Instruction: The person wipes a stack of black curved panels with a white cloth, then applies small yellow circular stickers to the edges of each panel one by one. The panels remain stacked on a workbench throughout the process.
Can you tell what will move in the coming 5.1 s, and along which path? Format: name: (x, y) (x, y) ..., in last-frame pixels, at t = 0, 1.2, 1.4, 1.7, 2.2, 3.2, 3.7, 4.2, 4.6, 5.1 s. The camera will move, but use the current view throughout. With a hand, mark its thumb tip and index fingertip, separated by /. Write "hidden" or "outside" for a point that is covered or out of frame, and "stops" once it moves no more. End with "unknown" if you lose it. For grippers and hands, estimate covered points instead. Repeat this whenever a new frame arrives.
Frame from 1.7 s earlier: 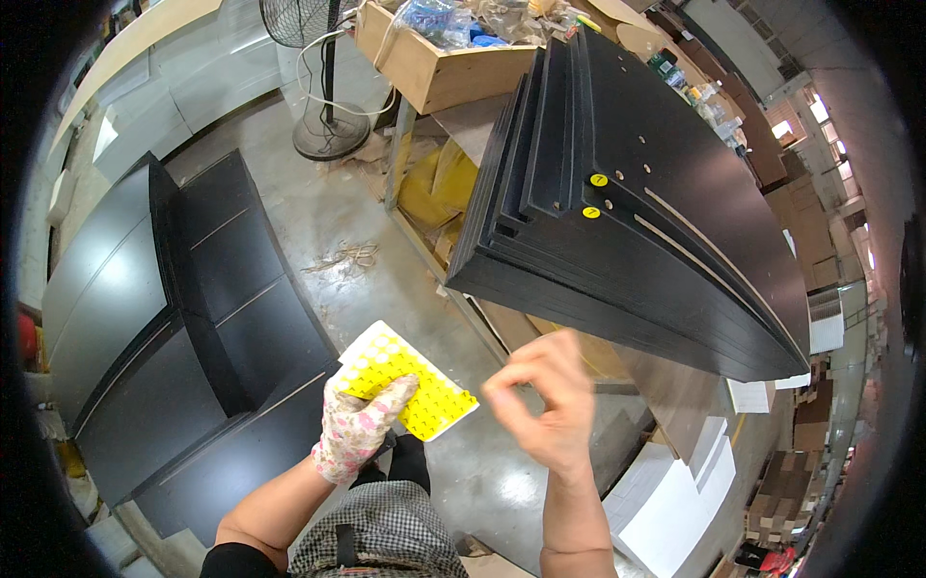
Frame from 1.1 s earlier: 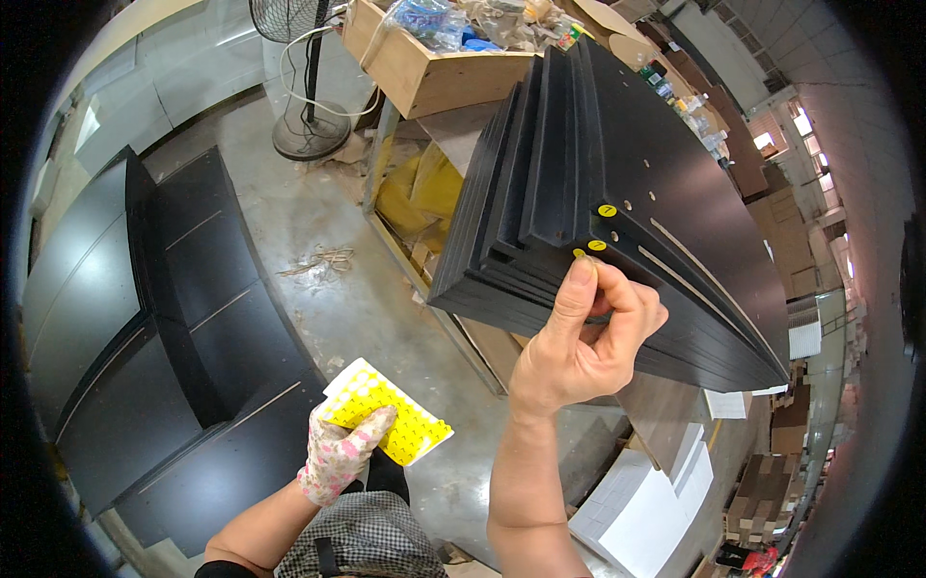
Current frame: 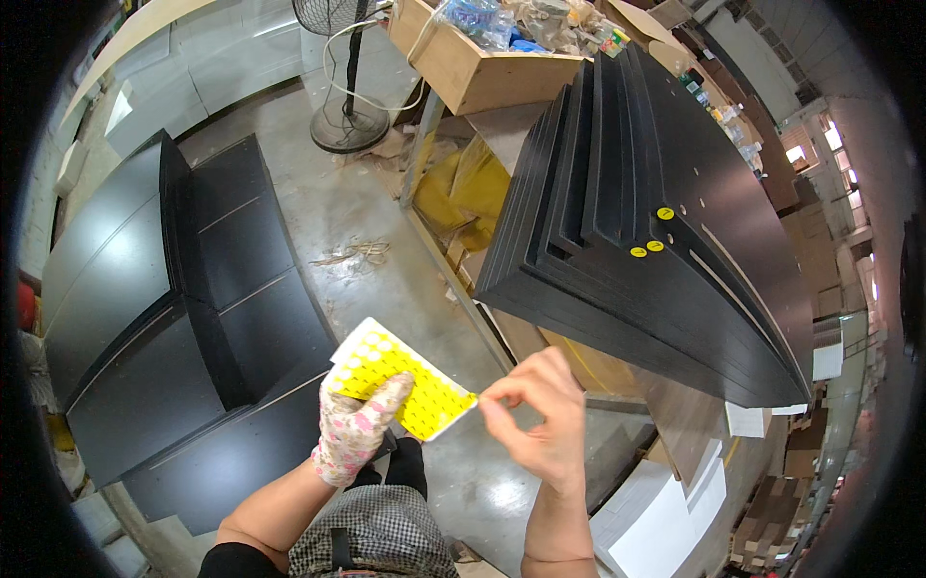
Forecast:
sheets of yellow round stickers: (401, 379) (405, 390) (403, 387) (391, 376) (390, 384) (413, 389) (431, 403) (431, 402) (437, 402) (441, 416)
round yellow sticker: (472, 397) (626, 243) stops
round yellow sticker: hidden hidden (475, 405) (528, 367) (630, 281) (621, 259) stops
left hand: (400, 383)/(395, 357) (404, 395)/(396, 362) (407, 392)/(400, 360) (394, 379)/(385, 351) (387, 383)/(376, 358) (412, 395)/(396, 353) (395, 401)/(380, 382) (383, 379)/(378, 373) (388, 382)/(376, 380) (389, 377)/(384, 386)
right hand: (498, 395)/(503, 392) (515, 373)/(512, 356) (488, 409)/(482, 397) (503, 392)/(512, 392) (619, 291)/(629, 293) (462, 399)/(471, 394) (473, 405)/(479, 403) (474, 408)/(484, 390) (483, 397)/(489, 399) (492, 409)/(498, 424)

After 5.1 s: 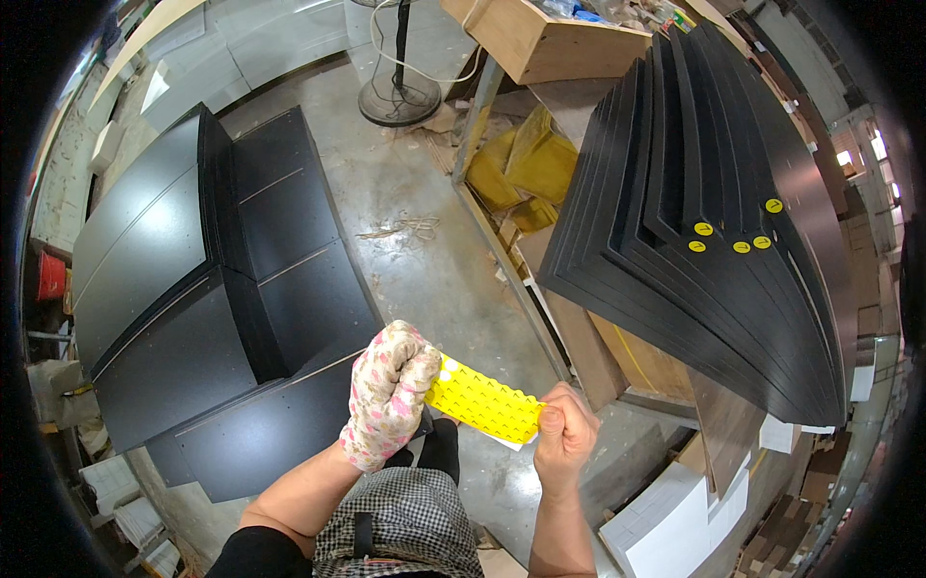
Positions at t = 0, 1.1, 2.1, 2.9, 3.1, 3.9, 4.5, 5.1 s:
sheets of yellow round stickers: (485, 403) (464, 411) (440, 398) (444, 403) (448, 392) (454, 384) (465, 393) (474, 391)
round yellow sticker: hidden hidden (664, 256) (662, 233) stops
round yellow sticker: hidden hidden hidden hidden hidden (666, 278) (664, 250) (677, 256)
left hand: (433, 358)/(427, 367) (473, 409)/(477, 384) (445, 389)/(443, 366) (452, 393)/(455, 369) (453, 380)/(458, 355) (458, 376)/(455, 346) (471, 385)/(468, 353) (482, 387)/(479, 359)
right hand: (539, 400)/(543, 415) (485, 408)/(496, 402) (649, 273)/(665, 271) (669, 291)/(681, 309) (530, 373)/(528, 359) (649, 295)/(663, 293) (667, 271)/(678, 289) (512, 386)/(515, 380)

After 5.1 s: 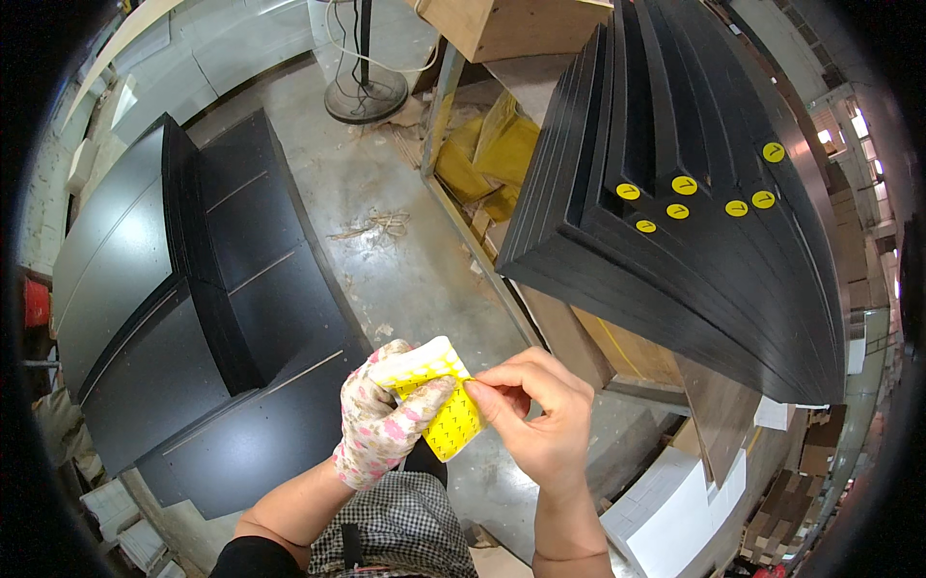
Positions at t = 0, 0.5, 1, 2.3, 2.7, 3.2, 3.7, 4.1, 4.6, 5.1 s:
sheets of yellow round stickers: (435, 394) (424, 389) (426, 393) (397, 384) (401, 393) (400, 390) (391, 382) (396, 383) (389, 387) (382, 381)
round yellow sticker: (466, 379) (603, 245) (608, 223) (630, 219) stops
round yellow sticker: hidden hidden hidden hidden hidden hidden (594, 263) (586, 236) (594, 234) (594, 234)
left hand: (444, 389)/(438, 359) (428, 379)/(420, 347) (433, 383)/(427, 353) (399, 371)/(393, 338) (399, 382)/(397, 352) (401, 380)/(397, 346) (385, 361)/(384, 344) (393, 367)/(388, 340) (388, 373)/(387, 349) (373, 362)/(373, 343)
right hand: (476, 387)/(478, 380) (583, 267)/(599, 264) (596, 239)/(610, 242) (598, 248)/(608, 251) (600, 245)/(620, 257) (458, 396)/(454, 389) (579, 281)/(590, 284) (589, 246)/(606, 267) (461, 405)/(459, 400) (573, 269)/(583, 273)

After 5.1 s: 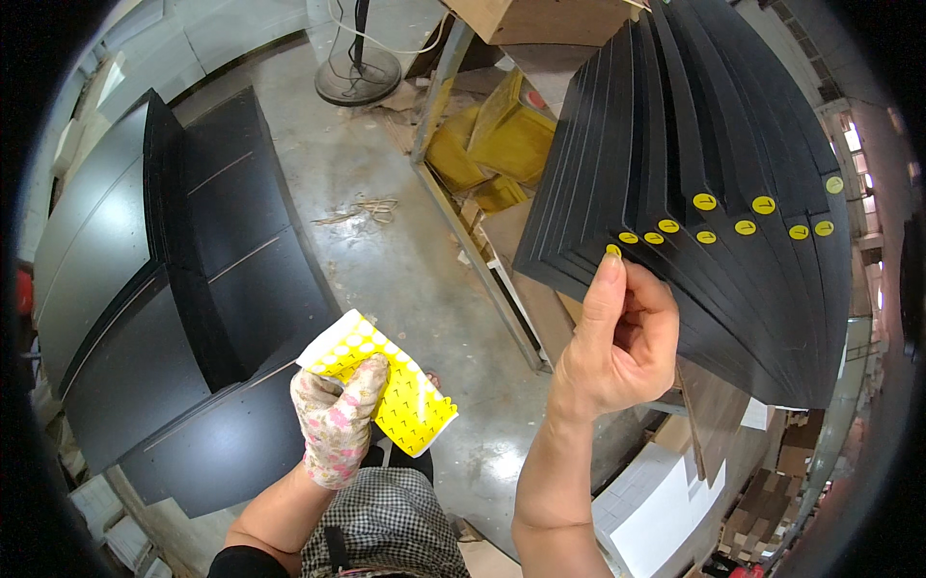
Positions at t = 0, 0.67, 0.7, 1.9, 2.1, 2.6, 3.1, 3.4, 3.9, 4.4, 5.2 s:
sheets of yellow round stickers: (382, 381) (384, 390) (385, 391) (391, 376) (389, 378) (379, 398) (390, 385) (402, 377) (355, 370) (349, 379) (361, 381)
left hand: (373, 361)/(371, 340) (379, 370)/(380, 350) (378, 371)/(379, 351) (383, 356)/(381, 337) (385, 362)/(381, 334) (377, 382)/(382, 359) (425, 412)/(420, 373) (435, 399)/(431, 380) (390, 396)/(388, 373) (373, 400)/(372, 381) (388, 404)/(386, 379)
right hand: (599, 268)/(608, 273) (575, 317)/(579, 326) (530, 343)/(537, 345) (588, 269)/(602, 270) (587, 261)/(606, 269) (605, 279)/(617, 296) (459, 419)/(461, 405) (482, 416)/(486, 405) (517, 375)/(525, 379) (590, 254)/(602, 259) (597, 254)/(619, 285)

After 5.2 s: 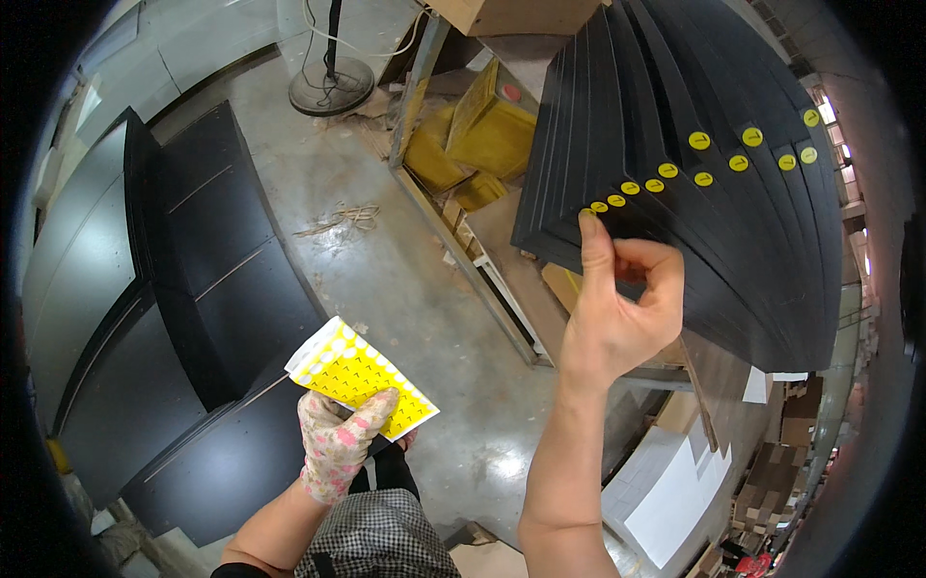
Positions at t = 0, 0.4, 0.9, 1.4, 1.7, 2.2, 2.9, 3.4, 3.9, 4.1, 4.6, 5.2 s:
sheets of yellow round stickers: (359, 379) (374, 382) (391, 381) (446, 376) (448, 387) (432, 412) (455, 435) (455, 445) (455, 448) (444, 454) (423, 435) (389, 408)
left hand: (389, 400)/(384, 375) (398, 399)/(401, 384) (400, 415)/(377, 373) outside (396, 554)/(420, 529) (390, 418)/(387, 414) (423, 441)/(385, 370) (418, 454)/(426, 422) (403, 447)/(404, 428) (406, 440)/(402, 430) (402, 423)/(388, 380) (399, 417)/(383, 380)
right hand: (588, 223)/(613, 251) (498, 369)/(499, 362) (466, 416)/(470, 412) (501, 418)/(509, 418) (506, 433)/(515, 432) (493, 435)/(511, 420) (500, 439)/(523, 407) (491, 462)/(503, 434) (486, 456)/(497, 442) (486, 454)/(495, 444) (467, 436)/(469, 434) (441, 424)/(447, 417)

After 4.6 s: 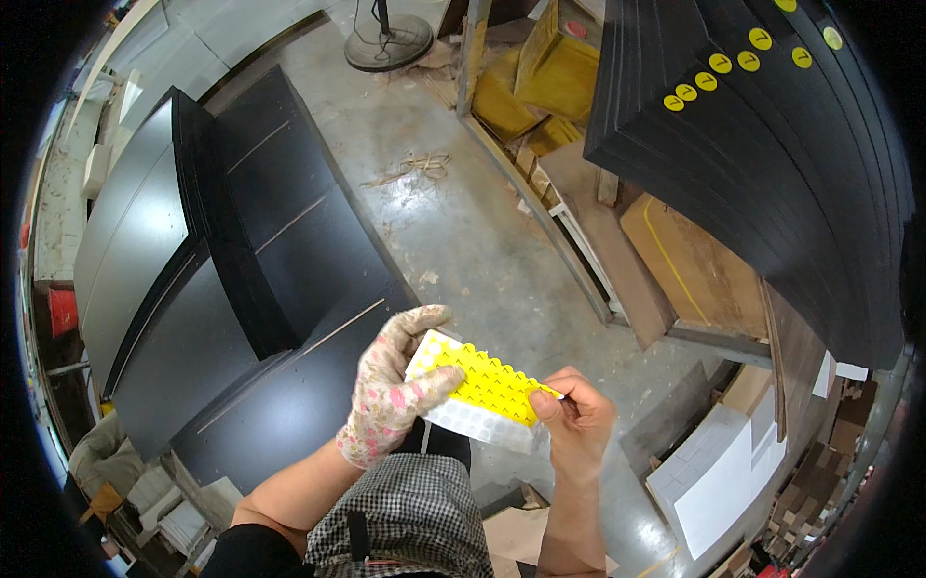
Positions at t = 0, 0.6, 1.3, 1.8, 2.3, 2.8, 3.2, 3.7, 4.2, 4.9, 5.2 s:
sheets of yellow round stickers: (482, 389) (448, 358) (427, 356) (420, 343) (418, 344) (428, 337) (427, 326) (419, 316) (431, 320) (426, 326) (428, 327)
round yellow sticker: hidden hidden (506, 365) (678, 195) (668, 142) stops
round yellow sticker: hidden hidden hidden hidden hidden hidden (503, 328) (662, 165) (661, 156) (665, 147) (665, 147)
round yellow sticker: hidden hidden hidden hidden hidden hidden hidden hidden hidden (496, 331) (653, 170)
left hand: (458, 373)/(449, 326) (457, 368)/(444, 327) (451, 362)/(434, 326) (435, 345)/(417, 310) (432, 348)/(412, 310) (446, 340)/(426, 303) (451, 329)/(428, 287) (437, 317)/(413, 281) (447, 324)/(426, 289) (448, 328)/(425, 287) (444, 328)/(419, 287)
right hand: (531, 394)/(534, 392) (504, 378)/(511, 370) (522, 373)/(525, 366) (657, 223)/(676, 222) (656, 153)/(667, 165) (540, 302)/(544, 292) (521, 335)/(526, 335) (659, 177)/(667, 184) (656, 157)/(668, 176) (522, 325)/(524, 324) (646, 193)/(657, 193)

